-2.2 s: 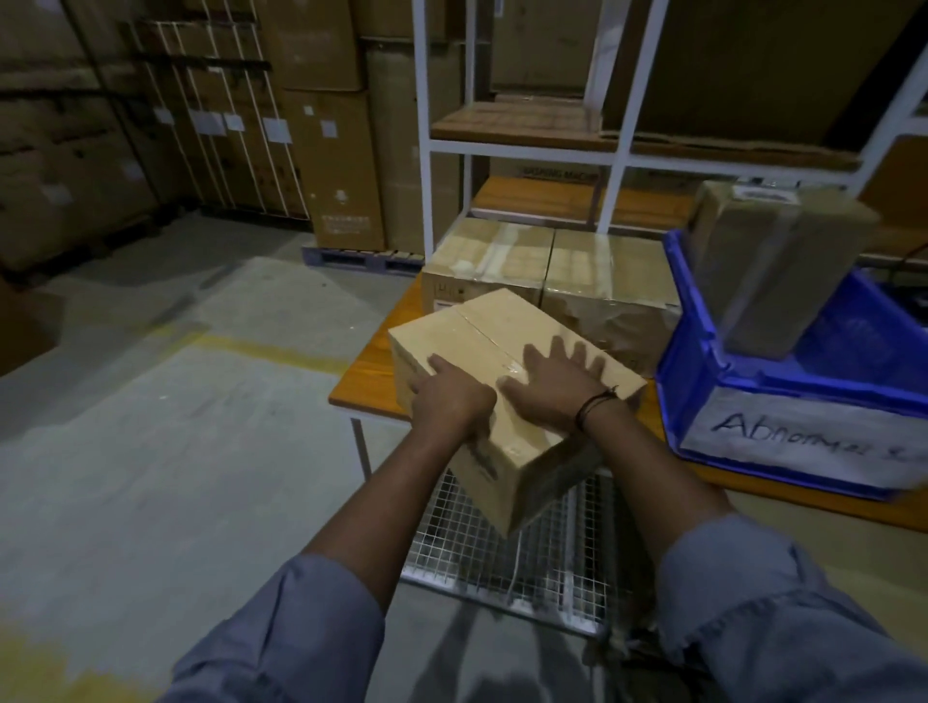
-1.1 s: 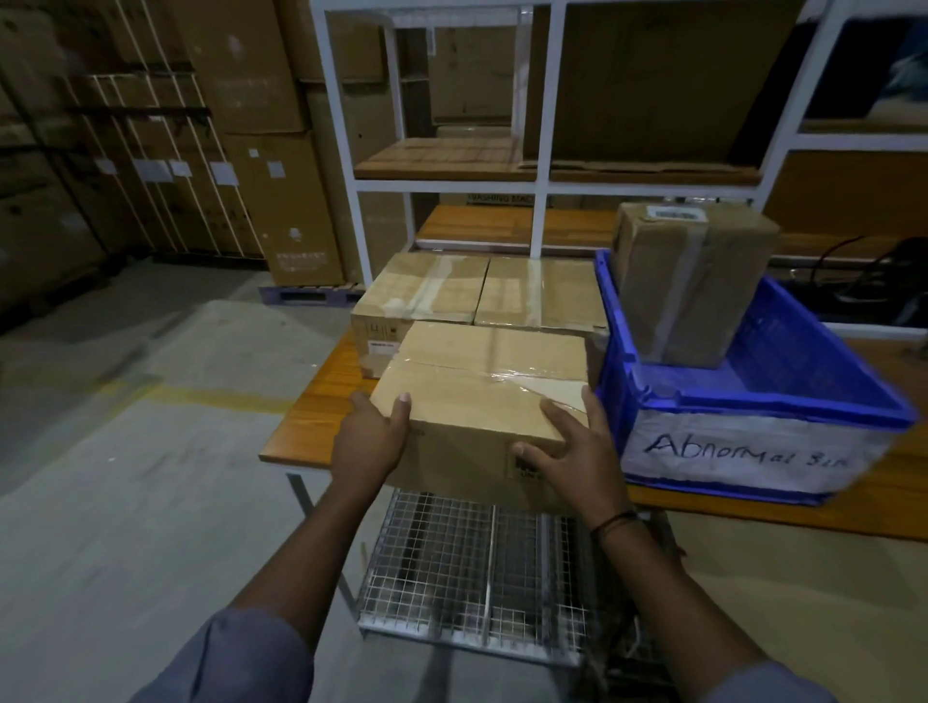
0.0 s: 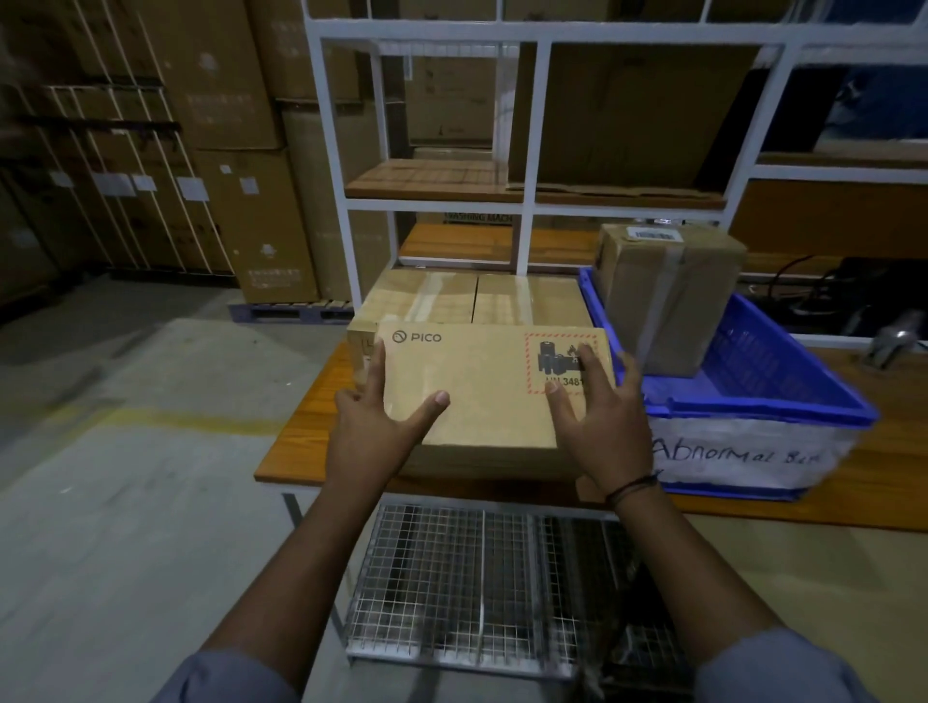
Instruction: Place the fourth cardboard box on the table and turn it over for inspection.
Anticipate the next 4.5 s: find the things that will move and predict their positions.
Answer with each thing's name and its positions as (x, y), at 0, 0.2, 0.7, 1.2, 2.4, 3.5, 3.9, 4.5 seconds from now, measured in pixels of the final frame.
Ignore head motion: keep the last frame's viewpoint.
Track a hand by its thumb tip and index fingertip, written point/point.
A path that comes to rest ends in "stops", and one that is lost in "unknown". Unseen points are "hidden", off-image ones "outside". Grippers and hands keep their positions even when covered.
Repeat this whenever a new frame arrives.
PICO cardboard box with a torn hole: (492, 399) (498, 397) (505, 420) (499, 406) (463, 402) (485, 398) (496, 342) (472, 405)
left hand: (441, 393)/(376, 338) (429, 388)/(371, 342) (434, 406)/(400, 348) (441, 425)/(395, 380) (401, 360)/(379, 326) (379, 393)/(413, 401) (399, 358)/(415, 346) (386, 380)/(395, 363)
right hand: (558, 385)/(585, 347) (567, 386)/(602, 348) (558, 400)/(599, 353) (540, 443)/(578, 399) (580, 392)/(571, 390) (557, 434)/(557, 411) (570, 383)/(603, 337) (583, 380)/(581, 335)

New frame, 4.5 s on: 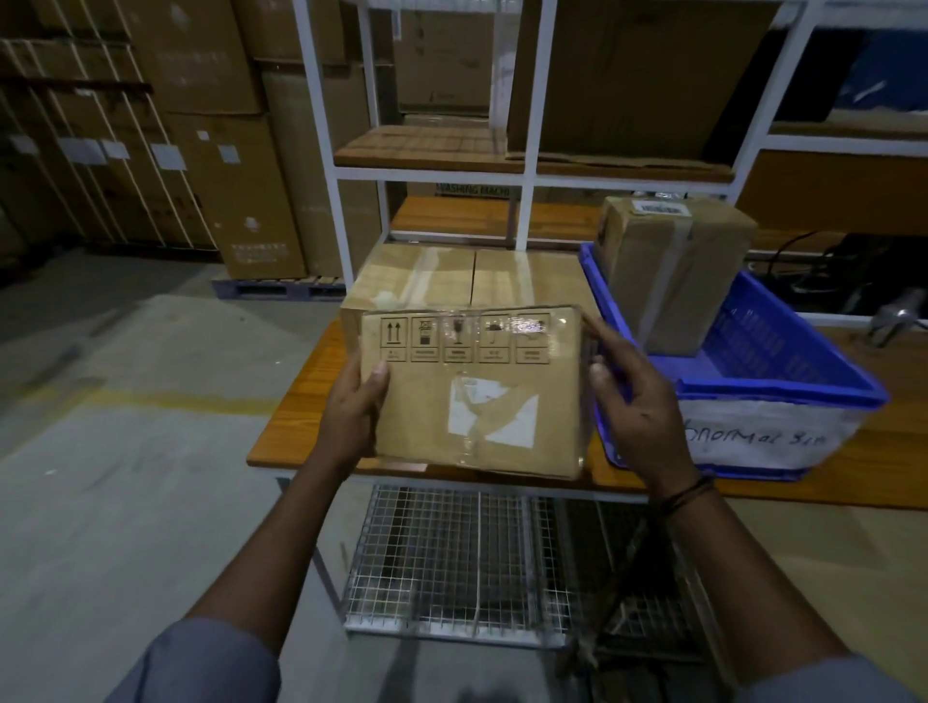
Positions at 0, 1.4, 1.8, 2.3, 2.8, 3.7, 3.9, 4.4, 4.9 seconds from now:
left hand: (383, 366)/(392, 347) (455, 380)/(445, 349) (451, 380)/(441, 350) (453, 375)/(444, 344) (454, 378)/(444, 346) (453, 379)/(439, 345) (453, 379)/(434, 343) stops
right hand: (594, 366)/(592, 317) (460, 381)/(471, 365) (457, 383)/(468, 359) (476, 376)/(490, 349) (485, 380)/(507, 350) (488, 384)/(516, 351) (490, 386)/(526, 351) (499, 388)/(538, 352) (518, 379)/(548, 355)

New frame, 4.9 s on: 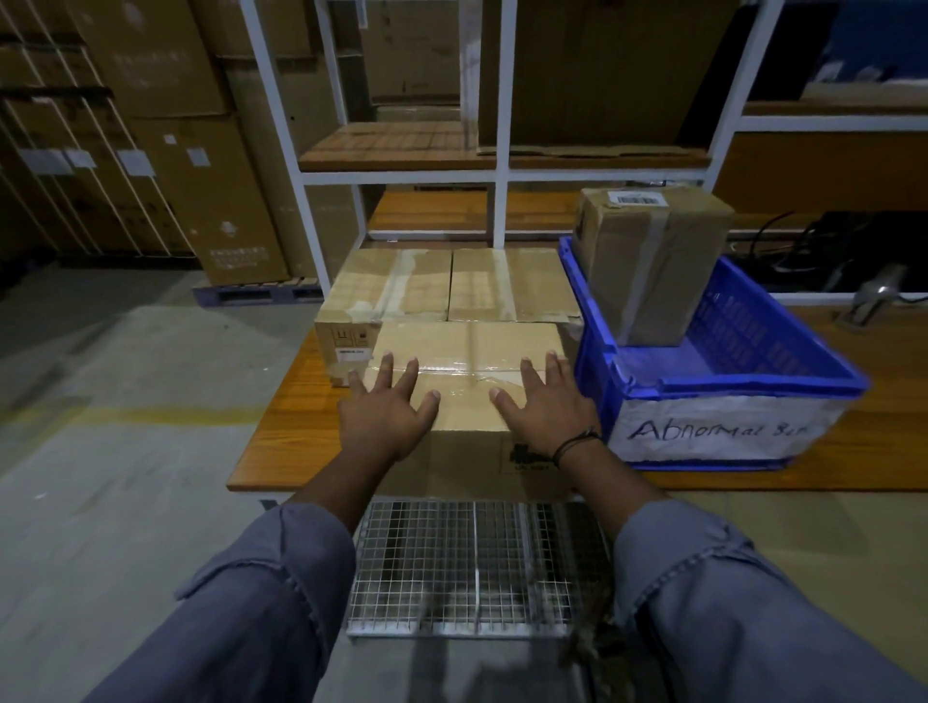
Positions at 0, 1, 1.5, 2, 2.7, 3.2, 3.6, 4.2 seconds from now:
PICO cardboard box with a torn hole: (468, 407) (474, 395) (470, 387) (471, 389) (471, 389) (470, 389) (443, 375) (468, 392)
left hand: (434, 392)/(410, 359) (410, 309)/(382, 294) (440, 329)/(413, 299) (441, 326)/(415, 296) (443, 327)/(417, 296) (441, 330)/(416, 299) (387, 325)/(368, 299) (386, 296)/(413, 306)
right hand: (500, 388)/(531, 359) (555, 328)/(574, 302) (463, 340)/(477, 311) (463, 340)/(477, 312) (492, 335)/(510, 307) (509, 338)/(520, 313) (559, 339)/(555, 363) (526, 301)/(543, 295)

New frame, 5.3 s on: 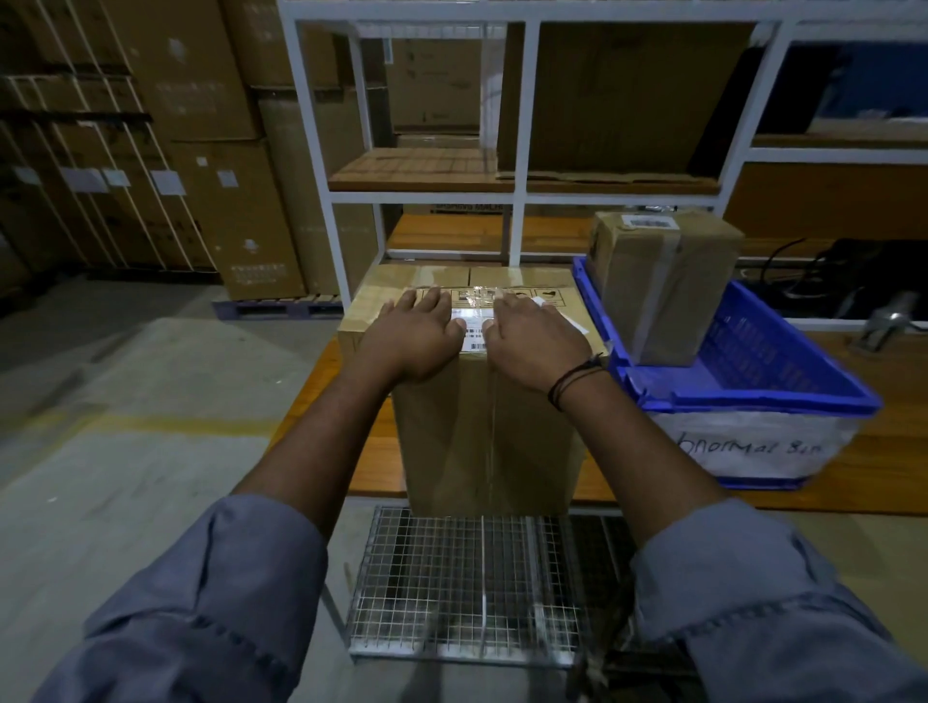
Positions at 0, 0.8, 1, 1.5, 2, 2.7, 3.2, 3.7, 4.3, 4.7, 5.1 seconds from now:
PICO cardboard box with a torn hole: (489, 397) (484, 398) (453, 388) (448, 379) (452, 406) (440, 405) (443, 408) (425, 391) (456, 383) stops
left hand: (458, 318)/(445, 289) (456, 319)/(446, 291) (400, 315)/(394, 290) (368, 296)/(399, 313) (388, 354)/(366, 336) (388, 355)/(371, 327) (384, 357)/(367, 329) (359, 345)/(337, 329) (397, 304)/(407, 294) (416, 308)/(402, 284) (412, 310)/(399, 284)
right hand: (491, 320)/(503, 299) (526, 303)/(525, 307) (584, 313)/(571, 326) (535, 344)/(551, 344) (467, 359)/(494, 341) (472, 355)/(491, 332) (525, 344)/(516, 346) (530, 375)/(513, 396) (502, 318)/(519, 317) (435, 317)/(457, 305) (446, 318)/(462, 298)

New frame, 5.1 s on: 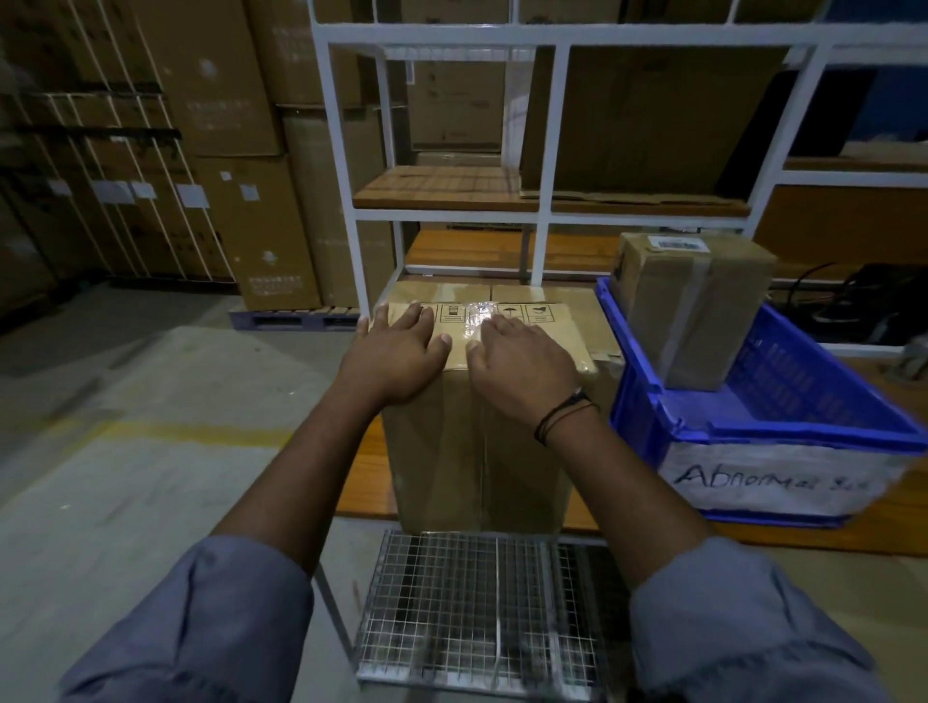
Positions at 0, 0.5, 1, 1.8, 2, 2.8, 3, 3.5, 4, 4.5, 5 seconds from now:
PICO cardboard box with a torn hole: (484, 415) (486, 415) (480, 418) (490, 438) (493, 433) (496, 430) (497, 434) (496, 434) (500, 438) (496, 462) (497, 463)
left hand: (441, 333)/(426, 306) (443, 335)/(428, 307) (432, 338)/(420, 308) (406, 375)/(403, 360) (431, 381)/(420, 355) (444, 380)/(437, 350) (444, 384)/(436, 354) (443, 382)/(434, 356) (402, 421)/(389, 433) (422, 434)/(401, 399) (451, 457)/(413, 415)
right hand: (476, 342)/(492, 321) (495, 342)/(509, 323) (546, 329)/(544, 309) (544, 380)/(571, 364) (532, 383)/(560, 362) (474, 387)/(488, 356) (472, 391)/(486, 361) (487, 388)/(500, 359) (611, 408)/(625, 409) (562, 437)/(573, 396) (492, 460)/(516, 418)

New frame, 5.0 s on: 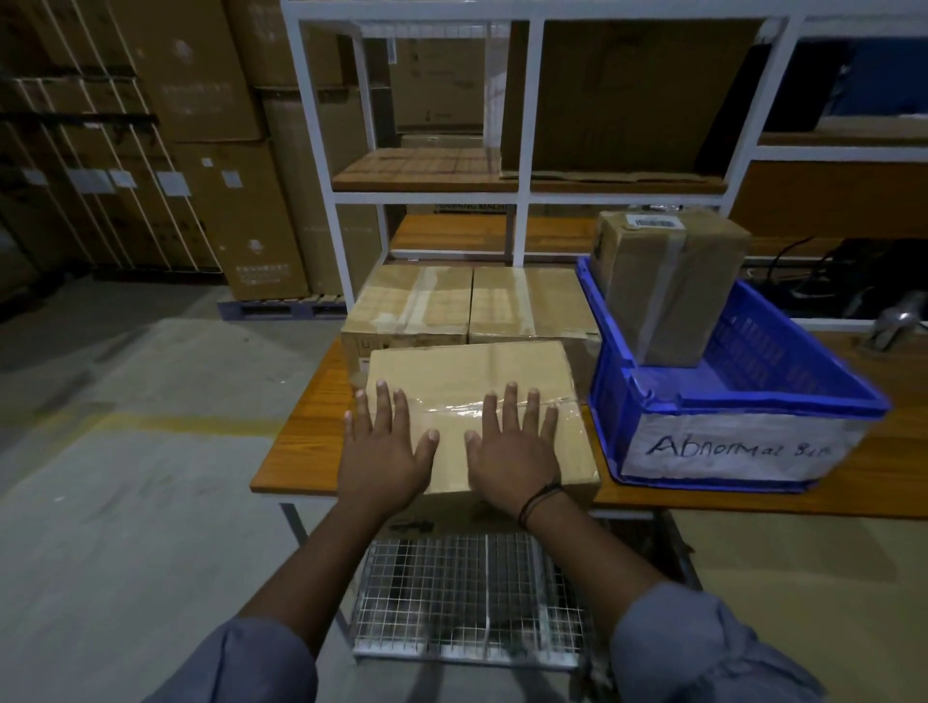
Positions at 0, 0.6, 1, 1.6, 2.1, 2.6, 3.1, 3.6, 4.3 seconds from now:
PICO cardboard box with a torn hole: (476, 432) (472, 421) (473, 429) (475, 429) (474, 430) (473, 434) (484, 420) (491, 340) (505, 317)
left hand: (431, 427)/(395, 388) (422, 434)/(396, 385) (430, 415)/(405, 378) (428, 415)/(403, 377) (426, 420)/(402, 380) (399, 407)/(365, 424) (340, 393)/(368, 406) (408, 413)/(425, 415) (440, 375)/(389, 334)
right hand: (471, 430)/(495, 390) (490, 431)/(498, 387) (496, 414)/(498, 381) (503, 408)/(513, 377) (528, 410)/(553, 378) (520, 480)/(548, 409) (518, 437)/(542, 393) (534, 377)/(558, 350) (540, 352)/(599, 286)

